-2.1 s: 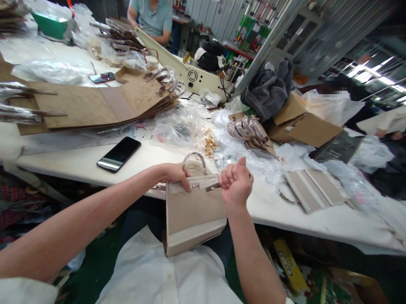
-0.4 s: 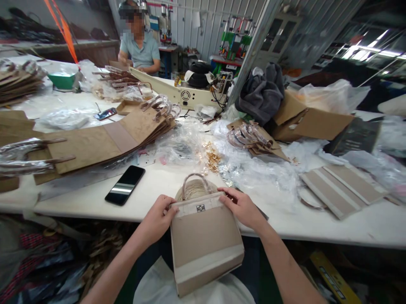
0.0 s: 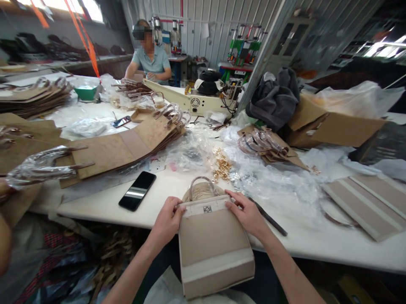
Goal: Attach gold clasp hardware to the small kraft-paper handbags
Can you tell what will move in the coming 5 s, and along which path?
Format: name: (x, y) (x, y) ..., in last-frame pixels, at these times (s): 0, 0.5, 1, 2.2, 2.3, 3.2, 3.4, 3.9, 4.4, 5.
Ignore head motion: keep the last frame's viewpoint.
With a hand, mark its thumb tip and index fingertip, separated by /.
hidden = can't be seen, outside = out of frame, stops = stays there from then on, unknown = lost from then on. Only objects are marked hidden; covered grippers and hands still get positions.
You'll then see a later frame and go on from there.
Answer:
beige handbag with loop handles: (213, 243) (213, 240) (217, 234) hidden hidden hidden (215, 231) (214, 229) (211, 229) (209, 232)
right hand: (228, 203)/(225, 192) (229, 201)/(228, 191) (232, 202)/(233, 190) (333, 201)/(344, 197) (332, 201)/(341, 201) (293, 202)/(293, 196) (291, 202)/(290, 197) (285, 205)/(286, 196) (258, 172)/(257, 162) (202, 167)/(197, 167)

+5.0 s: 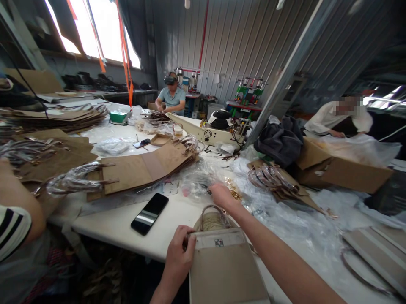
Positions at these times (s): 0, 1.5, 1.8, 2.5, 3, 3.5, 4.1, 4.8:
beige handbag with loop handles: (225, 270) (225, 278) (225, 279) (223, 284) (224, 285) (224, 290) (222, 286) (223, 290)
left hand: (195, 234)/(197, 236) (194, 236)/(196, 236) (194, 236)/(196, 237) (194, 236)/(196, 236) (194, 238)/(197, 235) (194, 244)/(197, 236) stops
right hand: (216, 196)/(210, 195) (216, 192)/(213, 193) (216, 191)/(214, 191) (223, 230)/(225, 233) (231, 244)/(229, 234) (203, 254)/(200, 248) (200, 250)/(201, 252) (202, 247)/(195, 245)

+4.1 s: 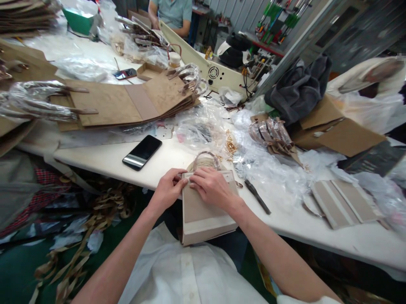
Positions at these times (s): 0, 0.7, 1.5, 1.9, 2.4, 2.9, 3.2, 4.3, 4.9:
beige handbag with loop handles: (208, 208) (209, 210) (207, 207) (208, 208) (219, 209) stops
left hand: (187, 180)/(188, 173) (188, 181)/(188, 174) (188, 180)/(188, 173) (190, 180)/(189, 174) (208, 180)/(210, 166) (219, 186)/(227, 172) (220, 188)/(228, 174) stops
right hand: (191, 183)/(192, 185) (194, 181)/(187, 179) (217, 190)/(216, 189) (216, 189)/(213, 190) (246, 176)/(243, 174) (234, 183)/(228, 178) (233, 181)/(228, 179) (235, 178)/(232, 173) (233, 177)/(230, 176)

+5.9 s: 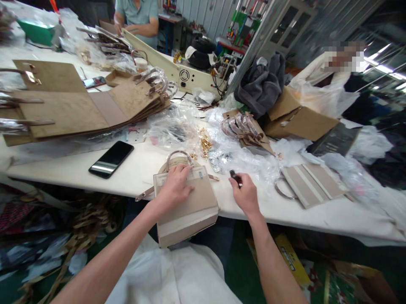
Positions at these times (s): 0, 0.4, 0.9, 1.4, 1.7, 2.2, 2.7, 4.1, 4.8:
flat dark metal tool: (236, 178) (244, 188) (228, 172) (206, 166) (205, 167) (203, 167) (206, 168) (204, 171) (199, 162)
left hand: (192, 183)/(195, 168) (197, 172)/(197, 166) (196, 172)/(197, 169) (196, 171)/(196, 169) (194, 171)/(196, 170) (194, 171)/(195, 170) (193, 172)/(195, 170) stops
right hand: (232, 177)/(234, 175) (241, 179)/(244, 180) (234, 151)/(234, 172) (204, 147)/(207, 166) (202, 148)/(206, 166) (202, 150)/(205, 166) (210, 146)/(213, 166) (203, 151)/(207, 170) (196, 131)/(204, 151)

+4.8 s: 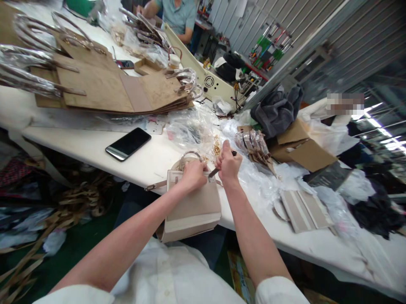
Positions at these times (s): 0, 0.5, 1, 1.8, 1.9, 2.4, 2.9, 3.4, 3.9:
beige handbag with loop handles: (192, 204) (192, 204) (193, 205) (190, 204) (189, 204) (188, 200) (186, 203) (183, 201) (185, 204)
flat dark metal tool: (219, 166) (222, 174) (221, 176) (198, 175) (194, 175) (183, 171) (185, 175) (178, 169) (179, 169)
left hand: (204, 177)/(208, 173) (205, 176)/(207, 173) (203, 174)/(207, 174) (177, 179)/(180, 169) (176, 179)/(180, 169) (173, 177)/(174, 171) stops
right hand: (228, 137)/(227, 157) (234, 156)/(227, 174) (229, 158)/(222, 175) (210, 154)/(204, 178) (205, 154)/(199, 177) (185, 155)/(185, 176) (199, 146)/(197, 170) (179, 135)/(188, 156) (175, 132)/(183, 151)

